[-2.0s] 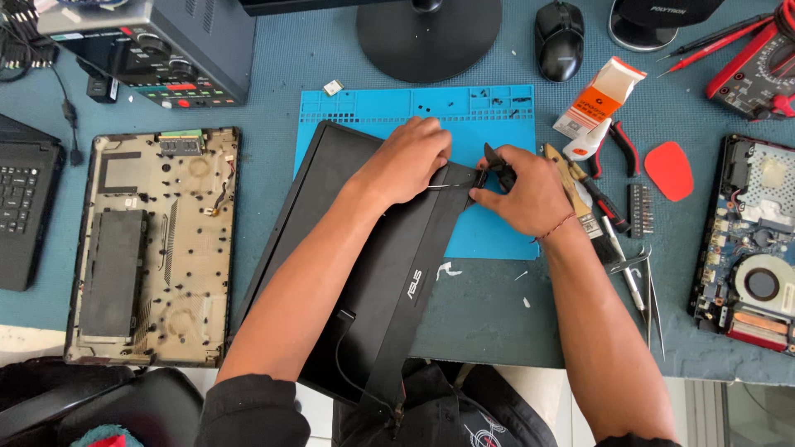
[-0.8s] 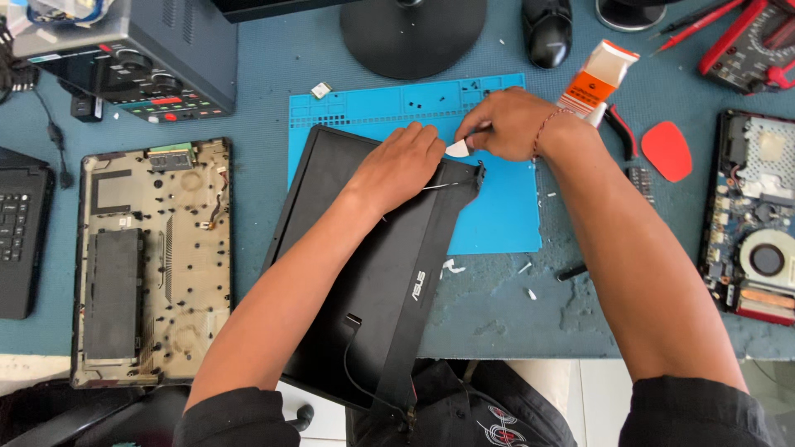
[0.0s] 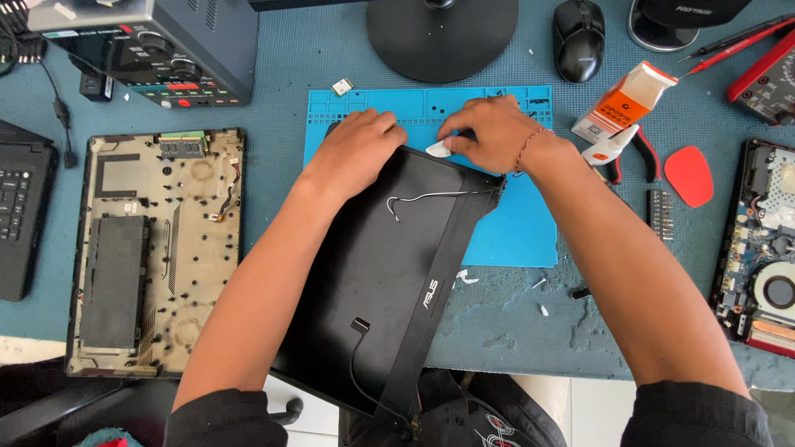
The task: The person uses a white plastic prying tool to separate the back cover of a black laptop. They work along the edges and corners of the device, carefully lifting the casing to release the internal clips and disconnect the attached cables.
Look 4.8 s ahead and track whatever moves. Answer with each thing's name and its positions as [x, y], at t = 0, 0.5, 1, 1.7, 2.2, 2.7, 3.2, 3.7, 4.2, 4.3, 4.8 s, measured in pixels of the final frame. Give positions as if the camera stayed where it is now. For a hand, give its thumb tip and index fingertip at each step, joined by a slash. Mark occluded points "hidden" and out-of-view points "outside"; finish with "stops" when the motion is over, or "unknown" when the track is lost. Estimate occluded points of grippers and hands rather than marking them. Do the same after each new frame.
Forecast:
black ASUS laptop screen assembly: [370, 267] [370, 268] [373, 270] [376, 259] [376, 266] [380, 279] stops
white-bladed prying tool with black handle: [450, 144] [426, 127] [415, 134] [428, 140] [431, 143] [442, 158] [448, 160] [443, 164] [450, 166] stops
left hand: [390, 150]/[396, 141] [347, 137]/[352, 134] [359, 135]/[362, 131] [396, 148]/[397, 149] [404, 155]/[401, 151] [414, 169]/[411, 164] [418, 171]/[417, 164] stops
right hand: [443, 141]/[440, 143] [424, 126]/[424, 125] [412, 128]/[411, 140] [425, 143]/[437, 132] [428, 144]/[441, 139] [437, 159]/[453, 152] [441, 161]/[459, 157] [434, 167]/[455, 164] [441, 168]/[463, 166] [440, 168]/[460, 166] [465, 177]/[443, 170]

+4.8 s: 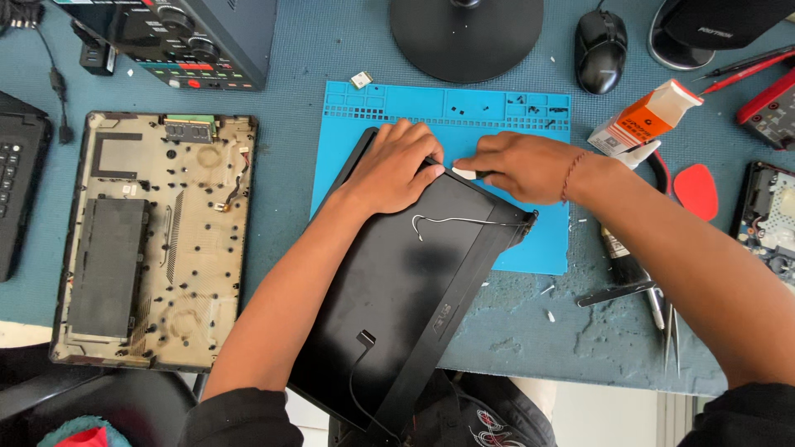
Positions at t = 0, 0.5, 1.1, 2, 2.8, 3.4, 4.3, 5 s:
white-bladed prying tool with black handle: [470, 173] [486, 179] [496, 177] [514, 187] [518, 191] [524, 195] [524, 202] [563, 228]
left hand: [440, 170]/[434, 166] [445, 178]/[444, 173] [458, 182]/[456, 177] [476, 194]/[475, 186] [488, 195]/[484, 191] [488, 195]/[485, 190] [491, 203]/[486, 194] [511, 223]/[507, 206]
right hand: [484, 179]/[461, 171] [499, 178]/[469, 178] [494, 176]/[478, 178] [510, 181]/[497, 185] [512, 189]/[501, 187] [515, 201]/[509, 197] [520, 204]/[523, 209] [534, 250]/[540, 216]

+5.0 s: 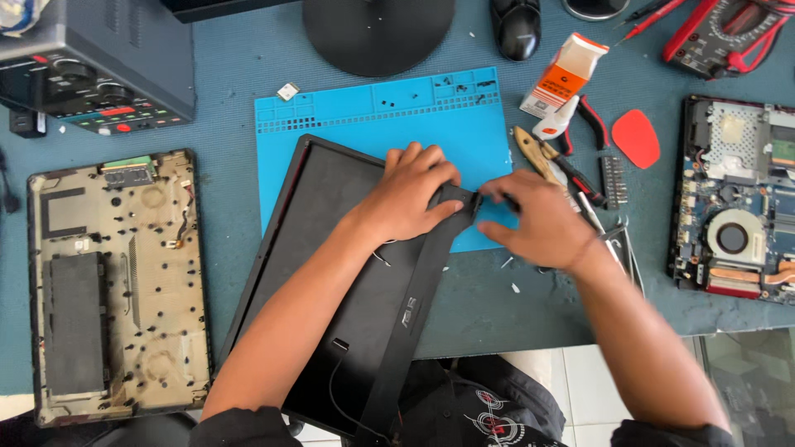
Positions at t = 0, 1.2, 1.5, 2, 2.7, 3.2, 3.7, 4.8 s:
white-bladed prying tool with black handle: [507, 201] [487, 197] [488, 196] [496, 245] [468, 234] [467, 234] [470, 247] [490, 251]
right hand: [483, 228]/[483, 194] [481, 202]/[474, 193] [480, 201]/[475, 193] [502, 252]/[494, 231] [469, 249]/[471, 236] [473, 252]/[471, 236] [469, 245]/[467, 230] [485, 264]/[496, 229]

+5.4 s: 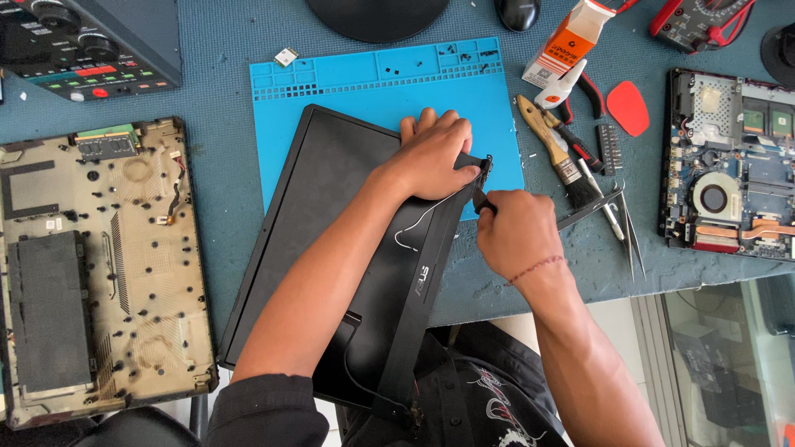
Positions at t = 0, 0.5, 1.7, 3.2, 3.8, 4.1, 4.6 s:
black ASUS laptop screen assembly: [348, 253] [349, 253] [352, 253] [338, 235] [339, 204] [346, 217] [353, 206]
white-bladed prying tool with black handle: [482, 202] [482, 205] [487, 207] [461, 139] [513, 152] [520, 165] [518, 188]
left hand: [471, 171]/[460, 155] [474, 173]/[461, 154] [473, 175]/[461, 155] [283, 148]/[266, 146] [349, 98]/[316, 100] [363, 115]/[325, 108] [375, 112]/[339, 101]
right hand: [485, 212]/[483, 199] [490, 206]/[485, 209] [490, 206]/[500, 206] [469, 151]/[469, 135] [498, 152]/[516, 154] [531, 174]/[508, 155] [519, 191]/[498, 171]

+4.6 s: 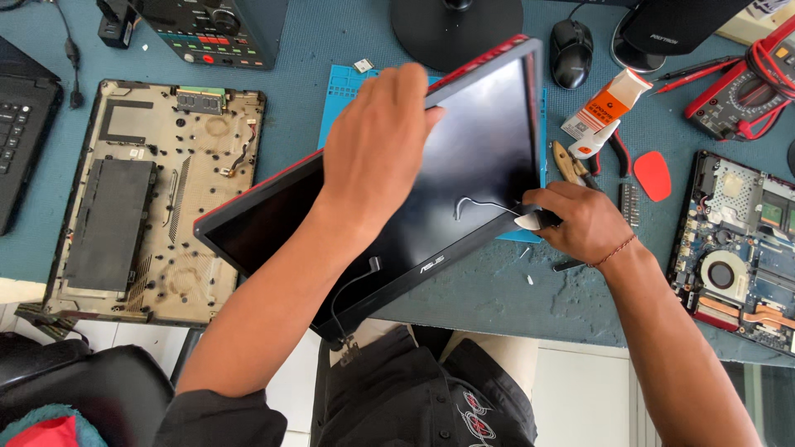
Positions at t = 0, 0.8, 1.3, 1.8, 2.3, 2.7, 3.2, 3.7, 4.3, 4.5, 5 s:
black ASUS laptop screen assembly: [391, 196] [406, 144] [407, 144] [401, 138] [410, 175] [407, 197] [402, 207] [405, 204] [405, 201] [402, 203] [401, 207]
white-bladed prying tool with black handle: [539, 220] [537, 210] [537, 208] [561, 168] [561, 213] [540, 228] [509, 225] [535, 185] [538, 183] [537, 209] [540, 210]
left hand: [435, 116]/[411, 99] [484, 81]/[454, 35] [481, 81]/[456, 34] [458, 72]/[448, 32] [406, 90]/[413, 80] [404, 120]/[408, 119] [396, 135]/[400, 133] [384, 139]/[400, 130] [493, 203]/[493, 190] [498, 218]/[497, 190] [525, 204]/[514, 193]
right hand: [540, 224]/[524, 201] [523, 217]/[533, 192] [522, 217]/[533, 194] [532, 174]/[548, 177] [529, 215]/[546, 217] [528, 236]/[535, 236] [517, 243]/[534, 240] [512, 196]/[529, 201] [516, 202]/[531, 206] [521, 227]/[529, 221] [527, 214]/[523, 234]

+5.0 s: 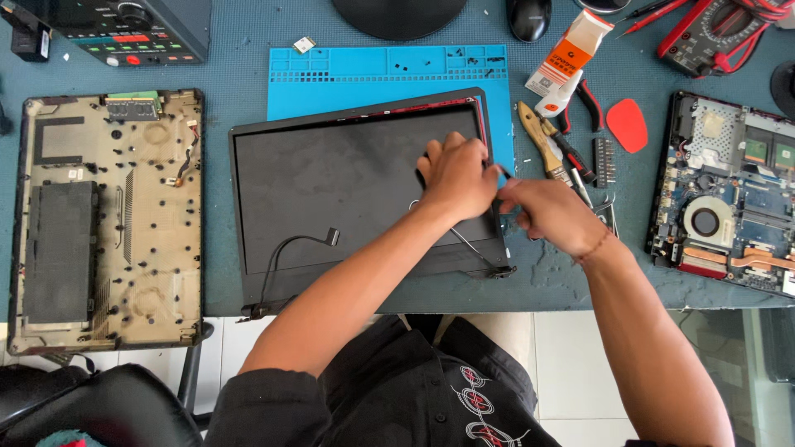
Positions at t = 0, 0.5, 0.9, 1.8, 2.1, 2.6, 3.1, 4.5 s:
white-bladed prying tool with black handle: [508, 180] [514, 212] [519, 219] [515, 223] [517, 224] [525, 194] [505, 204] [486, 230]
left hand: [495, 175]/[483, 164] [493, 176]/[479, 166] [491, 175]/[479, 167] [496, 175]/[481, 169] [501, 179]/[481, 165] [512, 175]/[488, 163] [433, 283]/[420, 250] [468, 288]/[464, 266]
right hand: [494, 185]/[495, 207] [524, 215]/[516, 202] [526, 220]/[514, 209] [521, 225]/[510, 217] [519, 227]/[510, 218] [497, 219]/[511, 200] [497, 218]/[509, 208] [480, 227]/[485, 221]

